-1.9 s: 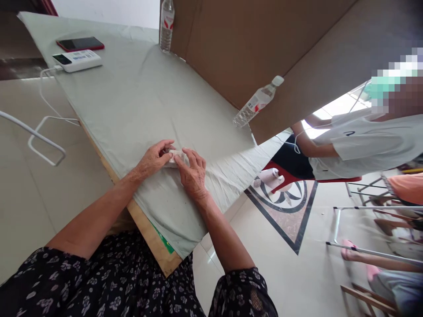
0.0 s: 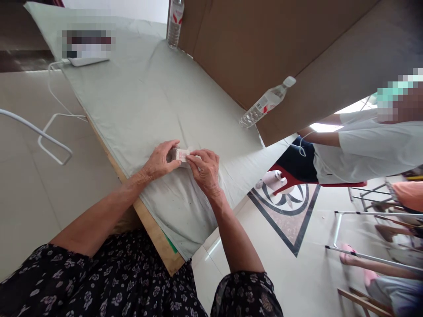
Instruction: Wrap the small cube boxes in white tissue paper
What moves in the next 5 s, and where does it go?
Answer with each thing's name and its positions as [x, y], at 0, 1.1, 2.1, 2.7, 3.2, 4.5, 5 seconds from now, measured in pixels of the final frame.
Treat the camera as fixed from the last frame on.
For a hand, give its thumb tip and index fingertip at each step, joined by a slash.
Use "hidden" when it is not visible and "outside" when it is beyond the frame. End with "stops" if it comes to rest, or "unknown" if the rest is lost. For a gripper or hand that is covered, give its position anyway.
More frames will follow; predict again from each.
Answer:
small cube box with red logo: [182, 157] [178, 159] [183, 160] [182, 160] [182, 160] [182, 160] [229, 158]
white tissue paper sheet: [182, 157] [190, 147] [191, 145] [185, 150] [189, 148] [181, 157] [182, 162]
left hand: [179, 161]/[180, 143] [184, 165]/[185, 145] [179, 156]/[175, 149] [154, 144]/[154, 143] [184, 151]/[183, 137] [176, 175]/[180, 155] [176, 176]/[176, 151]
right hand: [189, 159]/[185, 158] [206, 113]/[202, 118] [205, 150]/[203, 157] [210, 154]/[209, 159] [192, 160]/[198, 148] [184, 171]/[190, 154] [218, 164]/[226, 156]

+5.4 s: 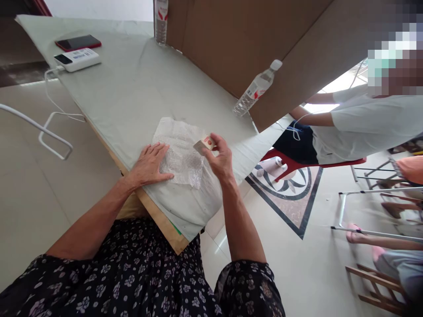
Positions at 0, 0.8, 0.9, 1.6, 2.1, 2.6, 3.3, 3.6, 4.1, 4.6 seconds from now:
small cube box with red logo: [205, 145] [178, 152] [177, 154] [178, 154] [180, 154] [179, 158] [170, 156] [170, 156] [174, 155] [180, 158]
white tissue paper sheet: [178, 153] [178, 153] [178, 153] [180, 143] [181, 143] [180, 145] [176, 143] [176, 142] [181, 140] [187, 144]
left hand: [171, 175]/[169, 147] [170, 177]/[169, 147] [168, 179]/[167, 149] [171, 158]/[168, 159] [176, 150]/[172, 152] [175, 152]/[173, 154] [155, 152]/[153, 144] [157, 151]/[148, 146] [165, 150]/[161, 152] [173, 155]/[177, 156]
right hand: [202, 149]/[207, 135] [178, 160]/[173, 144] [181, 162]/[178, 144] [190, 156]/[188, 159] [185, 148]/[187, 152] [188, 150]/[186, 151] [170, 160]/[171, 157] [169, 160]/[171, 157] [169, 159]/[167, 145] [188, 161]/[188, 144]

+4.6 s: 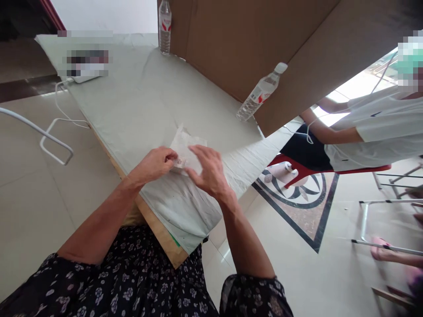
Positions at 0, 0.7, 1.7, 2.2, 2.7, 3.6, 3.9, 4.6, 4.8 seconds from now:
white tissue paper sheet: [186, 150] [187, 153] [179, 150] [182, 152] [182, 150] [184, 166] [180, 166] [178, 160] [178, 163]
left hand: [172, 161]/[176, 162] [178, 164]/[180, 160] [175, 166]/[180, 153] [179, 166]/[180, 151] [180, 165]/[183, 161] [176, 167]/[177, 154] [178, 164]/[177, 159] [180, 162]/[183, 154] [179, 162]/[182, 152]
right hand: [187, 166]/[187, 149] [191, 162]/[204, 148] [182, 164]/[178, 149] [194, 157]/[191, 144] [192, 149]/[195, 145] [181, 167]/[181, 164] [181, 169]/[180, 161] [180, 161]/[180, 158] [180, 162]/[180, 163]

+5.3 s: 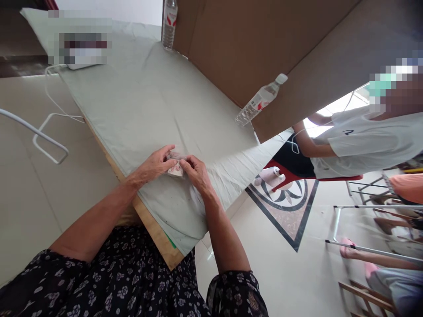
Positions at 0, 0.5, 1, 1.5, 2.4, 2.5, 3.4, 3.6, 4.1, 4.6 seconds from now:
small cube box with red logo: [175, 167] [174, 166] [173, 167] [174, 167] [177, 159] [177, 159] [175, 158] [178, 158] [179, 163] [174, 163]
white tissue paper sheet: [175, 165] [174, 164] [173, 166] [174, 166] [177, 159] [177, 159] [175, 158] [178, 157] [183, 151] [186, 151]
left hand: [176, 160]/[175, 146] [177, 160]/[175, 146] [174, 155]/[176, 146] [173, 154]/[174, 146] [162, 151]/[162, 142] [164, 152]/[163, 143] [170, 165]/[171, 140] [170, 166]/[173, 140] [172, 171]/[178, 144] [180, 166]/[180, 151]
right hand: [179, 160]/[179, 163] [180, 155]/[178, 157] [176, 166]/[172, 163] [167, 174]/[177, 148] [194, 177]/[194, 168] [194, 177]/[192, 170] [180, 152]/[181, 156] [186, 139]/[185, 142] [196, 116]/[194, 121] [207, 118]/[204, 121]

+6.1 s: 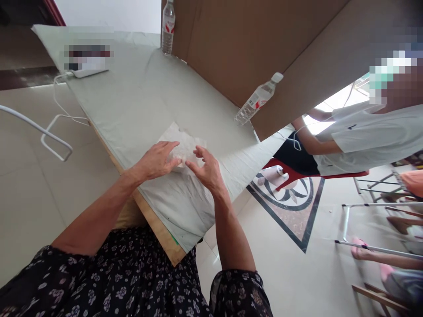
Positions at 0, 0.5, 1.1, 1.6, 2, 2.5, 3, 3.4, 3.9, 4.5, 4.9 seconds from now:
small cube box with red logo: [180, 163] [178, 163] [228, 165] [227, 164] [227, 164] [227, 164] [228, 164] [185, 158] [179, 161] stops
white tissue paper sheet: [182, 148] [183, 165] [178, 158] [178, 158] [178, 158] [178, 158] [178, 158] [178, 158] [178, 158] [178, 157] [177, 149]
left hand: [178, 159]/[180, 147] [168, 170]/[171, 157] [172, 174]/[169, 152] [170, 175]/[165, 152] [181, 159]/[182, 151] [170, 163]/[171, 150] [170, 175]/[171, 152] [171, 176]/[170, 151] [170, 176]/[170, 151] [158, 180]/[166, 177] [173, 170]/[173, 168]
right hand: [188, 159]/[193, 148] [184, 170]/[183, 161] [225, 165]/[235, 156] [178, 163]/[183, 151] [186, 163]/[191, 152] [185, 164]/[189, 152] [223, 165]/[234, 155] [187, 165]/[190, 148] [177, 168]/[177, 152] [182, 186]/[177, 184] [186, 167]/[184, 170]

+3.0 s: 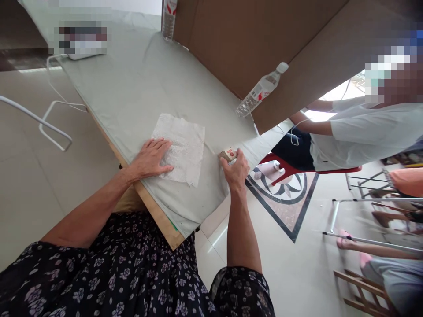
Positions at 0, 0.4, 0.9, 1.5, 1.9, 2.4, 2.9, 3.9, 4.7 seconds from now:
small cube box with red logo: [228, 156] [186, 148] [180, 152] [179, 152] [180, 152] [181, 151] [182, 154] [177, 154] [175, 155]
white tissue paper sheet: [179, 149] [179, 149] [179, 149] [179, 147] [179, 139] [180, 137] [182, 140] [183, 141] [178, 140]
left hand: [171, 165]/[172, 143] [172, 166]/[171, 141] [171, 166]/[172, 141] [159, 170]/[167, 167] [174, 160]/[174, 158] [180, 148]/[177, 151] [180, 149]/[177, 152] [170, 149]/[172, 144] [159, 149]/[149, 143]
right hand: [223, 157]/[235, 147] [188, 155]/[191, 139] [178, 158]/[178, 142] [182, 176]/[177, 175] [187, 158]/[186, 161] [184, 148]/[185, 152] [186, 149]/[187, 153] [179, 157]/[174, 156] [174, 158]/[172, 154]

